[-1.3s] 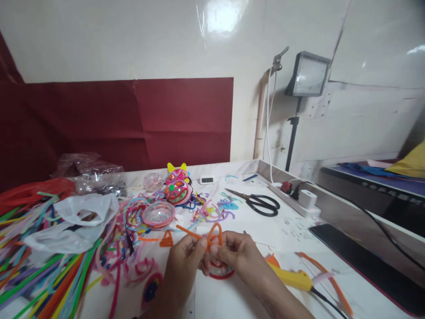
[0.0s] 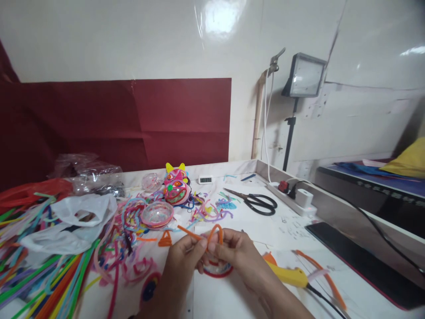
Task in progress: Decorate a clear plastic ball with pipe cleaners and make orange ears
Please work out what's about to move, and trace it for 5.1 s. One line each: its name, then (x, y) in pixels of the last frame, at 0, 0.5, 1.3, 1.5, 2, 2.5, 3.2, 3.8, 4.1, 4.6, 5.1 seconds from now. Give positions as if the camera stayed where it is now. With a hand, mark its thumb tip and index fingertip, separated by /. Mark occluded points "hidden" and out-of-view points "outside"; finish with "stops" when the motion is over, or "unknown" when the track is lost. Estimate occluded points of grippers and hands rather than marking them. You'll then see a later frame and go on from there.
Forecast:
orange pipe cleaner ear: (214, 241) (214, 240) (213, 244) (212, 245) (215, 241) (212, 240) (207, 239) (208, 236) (209, 237) (206, 236) (205, 233)
left hand: (208, 238)/(206, 249) (209, 238)/(206, 245) (207, 237)/(209, 248) (207, 238)/(202, 242) (209, 244)/(210, 242) (205, 242)/(208, 243) (200, 239)/(204, 246) (211, 244)/(209, 232) (210, 244)/(210, 236) (206, 238)/(207, 236) (207, 238)/(208, 239)
right hand: (208, 245)/(211, 250) (210, 244)/(215, 251) (213, 247)/(212, 259) (209, 247)/(211, 256) (210, 245)/(211, 252) (211, 246)/(211, 249) (212, 244)/(212, 230) (212, 240)/(212, 233) (214, 240)/(209, 241) (217, 238)/(213, 226) (215, 239)/(210, 239)

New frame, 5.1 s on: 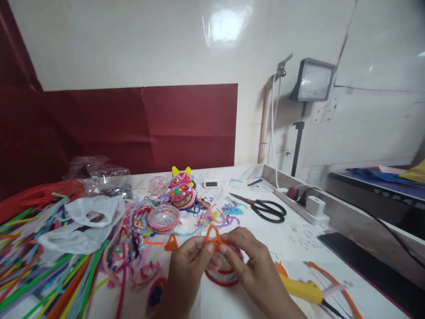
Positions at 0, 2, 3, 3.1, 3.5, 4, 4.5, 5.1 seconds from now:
right hand: (223, 245)/(218, 244) (216, 236)/(215, 252) (218, 234)/(217, 250) (217, 237)/(216, 251) (216, 241)/(214, 253) (216, 243)/(213, 256) (214, 244)/(212, 250) (221, 236)/(216, 246)

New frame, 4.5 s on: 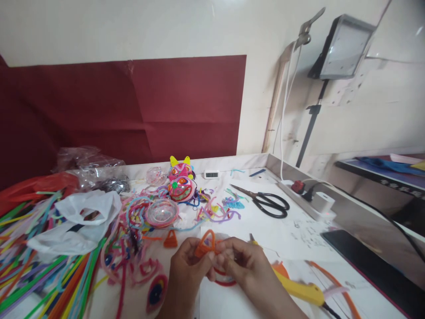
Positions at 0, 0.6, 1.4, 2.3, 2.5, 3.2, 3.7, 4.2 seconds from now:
left hand: (216, 251)/(208, 251) (214, 250)/(208, 250) (216, 254)/(211, 256) (217, 252)/(209, 253) (219, 254)/(210, 250) (220, 256)/(213, 254) (219, 253)/(217, 250) (224, 257)/(220, 255)
right hand: (215, 255)/(212, 256) (222, 246)/(216, 253) (218, 260)/(218, 262) (216, 259)/(211, 252) (217, 258)/(214, 258) (218, 254)/(217, 256) (218, 257)/(216, 253) (216, 262)/(222, 262)

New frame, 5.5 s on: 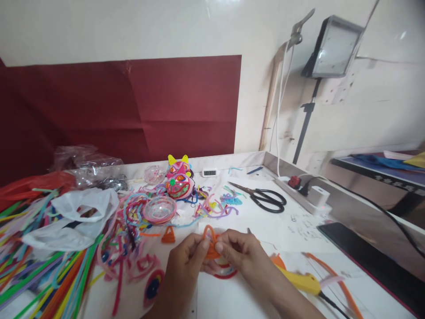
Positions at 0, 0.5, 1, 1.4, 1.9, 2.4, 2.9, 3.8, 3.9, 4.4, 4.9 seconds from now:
left hand: (212, 241)/(213, 246) (211, 240)/(212, 252) (210, 242)/(211, 258) (210, 243)/(212, 261) (211, 243)/(213, 260) (210, 240)/(210, 254) (211, 244)/(210, 255) (215, 247)/(216, 249) (215, 247)/(217, 249) (215, 246)/(214, 251) (219, 251)/(221, 258)
right hand: (214, 242)/(221, 257) (215, 242)/(224, 259) (213, 245)/(223, 265) (214, 244)/(218, 262) (216, 245)/(221, 262) (215, 243)/(220, 258) (215, 241)/(223, 257) (216, 243)/(223, 253) (217, 243)/(223, 253) (219, 236)/(219, 245) (216, 242)/(223, 254)

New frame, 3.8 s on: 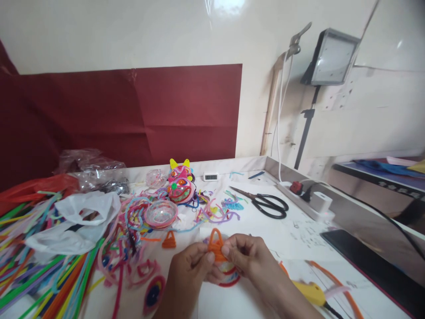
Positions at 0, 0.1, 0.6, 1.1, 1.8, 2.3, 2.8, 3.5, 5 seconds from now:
orange pipe cleaner ear: (216, 247) (216, 247) (214, 246) (221, 251) (215, 248) (214, 248) (213, 248) (211, 248) (214, 265)
left hand: (217, 253)/(218, 255) (217, 253)/(218, 255) (216, 252)/(216, 257) (221, 257)/(222, 265) (212, 246)/(212, 255) (211, 245)/(210, 253) (212, 247)/(214, 253) (212, 247)/(215, 257) (216, 262)/(217, 265)
right hand: (218, 249)/(225, 259) (218, 249)/(225, 259) (221, 242)/(220, 250) (217, 248)/(225, 261) (222, 245)/(224, 259) (224, 244)/(225, 260) (223, 244)/(227, 259) (215, 250)/(220, 261) (222, 274)/(227, 277)

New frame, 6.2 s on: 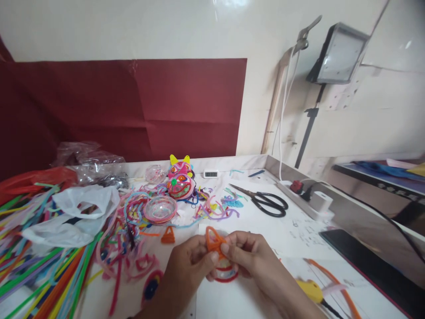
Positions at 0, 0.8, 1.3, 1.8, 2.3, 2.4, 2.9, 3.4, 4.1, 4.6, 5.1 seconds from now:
orange pipe cleaner ear: (214, 243) (213, 239) (212, 239) (217, 243) (218, 239) (218, 238) (217, 240) (216, 240) (225, 247) (225, 245) (223, 248)
left hand: (219, 251)/(219, 253) (212, 241)/(214, 245) (211, 241)/(212, 251) (208, 237)/(216, 248) (216, 249)/(214, 248) (215, 248)/(213, 247) (218, 255)/(208, 245) (216, 251)/(206, 247) (224, 260)/(214, 257) (224, 253)/(218, 251) (218, 248)/(218, 259)
right hand: (220, 243)/(226, 256) (222, 245)/(220, 239) (221, 248)/(215, 245) (222, 238)/(222, 244) (223, 235)/(221, 238) (223, 235)/(221, 239) (221, 240)/(220, 241) (221, 240)/(220, 246) (219, 246)/(223, 255) (225, 241)/(224, 252) (223, 246)/(221, 258)

